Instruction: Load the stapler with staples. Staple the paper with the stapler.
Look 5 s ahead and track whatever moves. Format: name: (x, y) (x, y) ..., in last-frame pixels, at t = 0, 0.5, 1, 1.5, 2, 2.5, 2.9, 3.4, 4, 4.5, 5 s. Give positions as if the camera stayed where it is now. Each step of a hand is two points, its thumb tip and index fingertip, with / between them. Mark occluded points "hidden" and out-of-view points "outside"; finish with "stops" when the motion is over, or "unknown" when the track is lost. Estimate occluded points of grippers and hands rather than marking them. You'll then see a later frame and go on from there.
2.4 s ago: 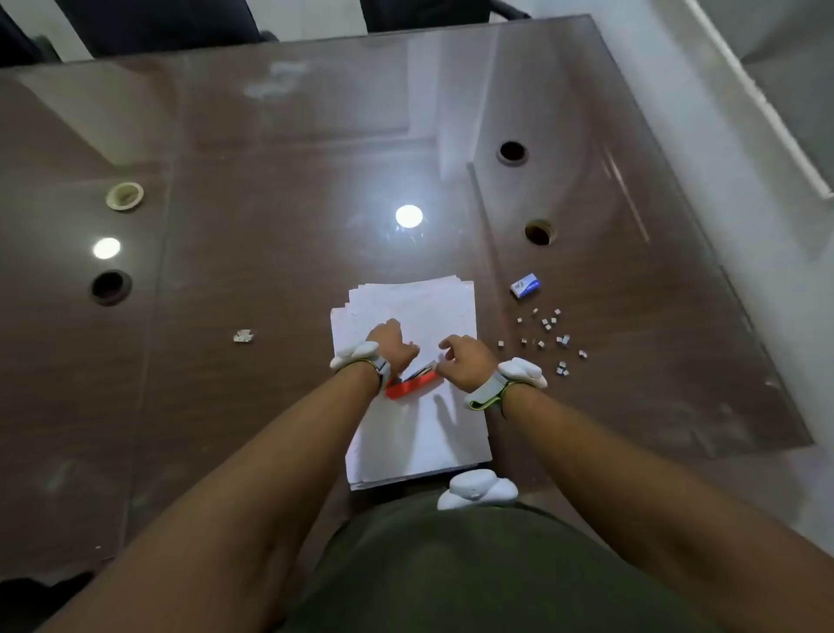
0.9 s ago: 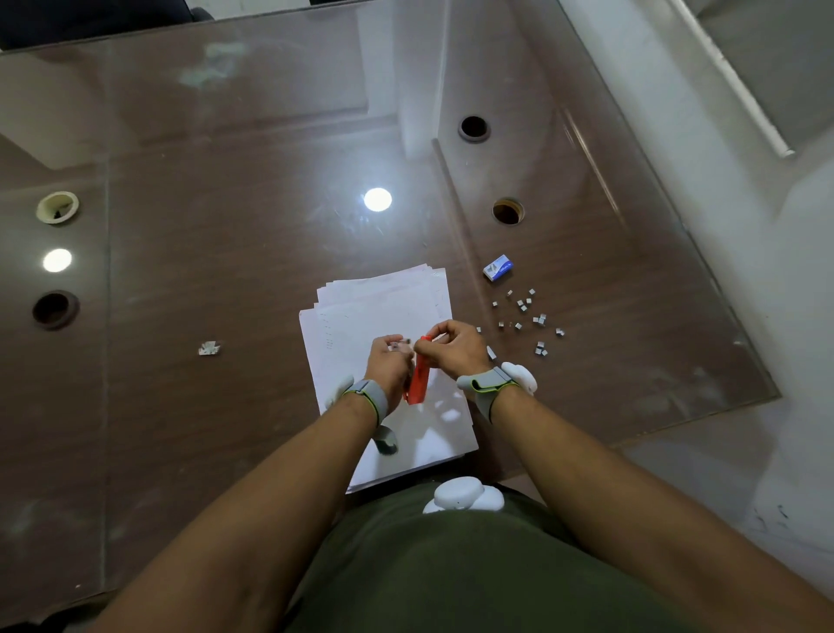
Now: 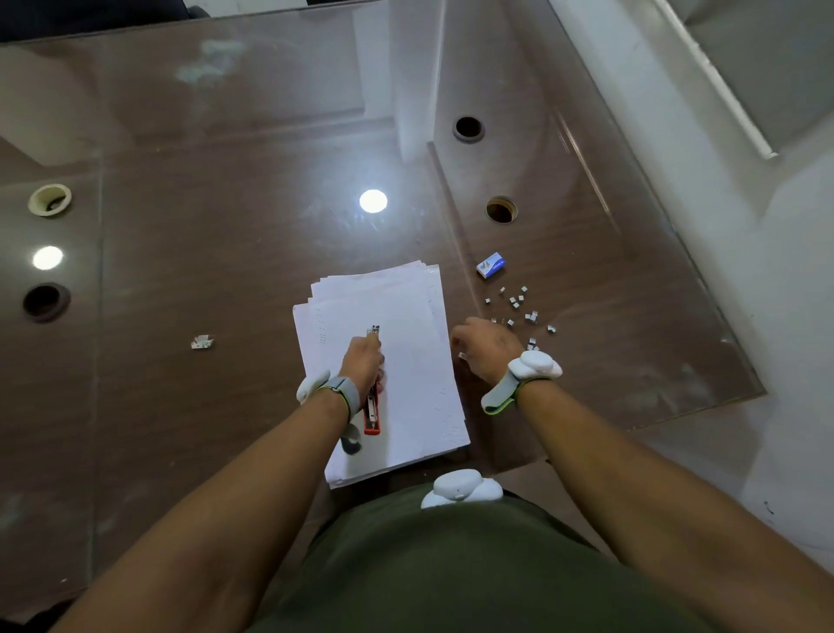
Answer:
red stapler: (373, 385) (389, 384) (392, 384) (397, 388) (402, 389) (403, 389) (402, 388) (399, 389) (399, 349) (419, 330) (415, 334)
strip of staples: (461, 355) (465, 356) (433, 344) (400, 332) (407, 336) (399, 336) (396, 335) hidden hidden hidden hidden
left hand: (377, 344)/(378, 349) (386, 348)/(390, 346) (390, 354)/(393, 349) (396, 362)/(401, 354) (398, 364)/(405, 355) (399, 360)/(404, 354) (398, 360)/(403, 353) (393, 353)/(399, 355) (393, 329)/(404, 340) (326, 350)/(297, 349) (327, 354)/(315, 355)
right hand: (470, 353)/(456, 348) (479, 357)/(454, 354) (472, 355)/(467, 358) (396, 340)/(396, 325) (398, 340)/(399, 333) (399, 339)/(397, 329) (399, 337)/(398, 331) (413, 336)/(398, 320) (396, 320)/(384, 325) (405, 325)/(410, 324) (404, 333)/(414, 329)

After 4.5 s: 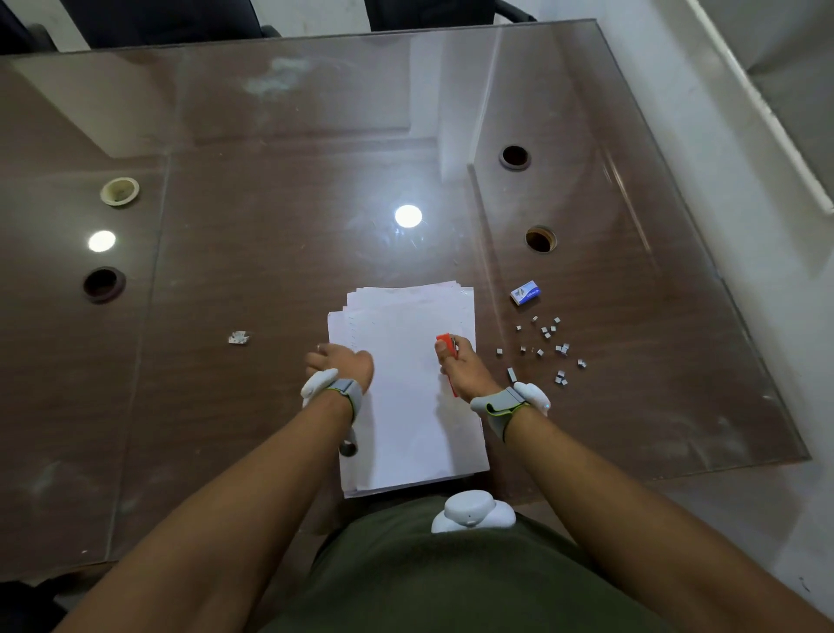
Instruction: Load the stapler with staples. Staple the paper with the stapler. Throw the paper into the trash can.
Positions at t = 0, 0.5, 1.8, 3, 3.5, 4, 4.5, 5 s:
red stapler: (448, 350) (444, 353) (449, 345) (453, 303) (494, 375) (495, 379) stops
white sheet of paper: (410, 390) (410, 390) (409, 378) (398, 368) (401, 369) (399, 365) (391, 305) outside
left hand: (356, 359)/(328, 355) (356, 363)/(345, 362) (352, 343)/(349, 347) (340, 338)/(344, 340) (342, 342)/(345, 343) (339, 339)/(342, 340) (331, 274)/(328, 275) outside
right hand: (435, 343)/(440, 343) (434, 351)/(443, 348) (440, 344)/(451, 336) (441, 307)/(447, 301) (476, 382)/(508, 366) (470, 345)/(494, 336) (433, 259)/(446, 278) outside

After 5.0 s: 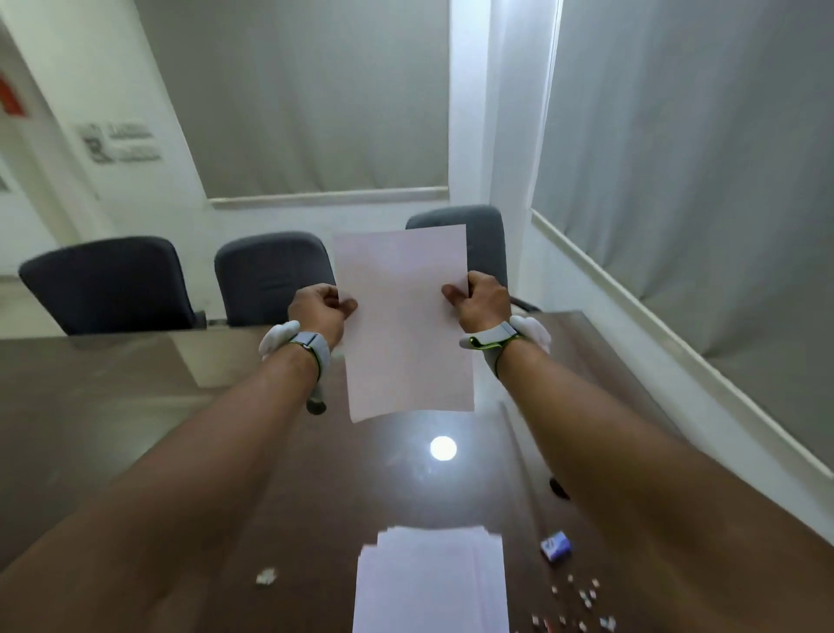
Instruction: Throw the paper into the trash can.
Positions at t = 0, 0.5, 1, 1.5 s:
white sheet of paper: (404, 321) (426, 255) (558, 331) (745, 584)
left hand: (354, 299)/(350, 296) (364, 229)/(362, 223) (506, 305)/(499, 297) (659, 537)/(652, 517)
right hand: (446, 282)/(459, 297) (479, 213)/(490, 230) (629, 297)/(638, 310) (830, 563)/outside

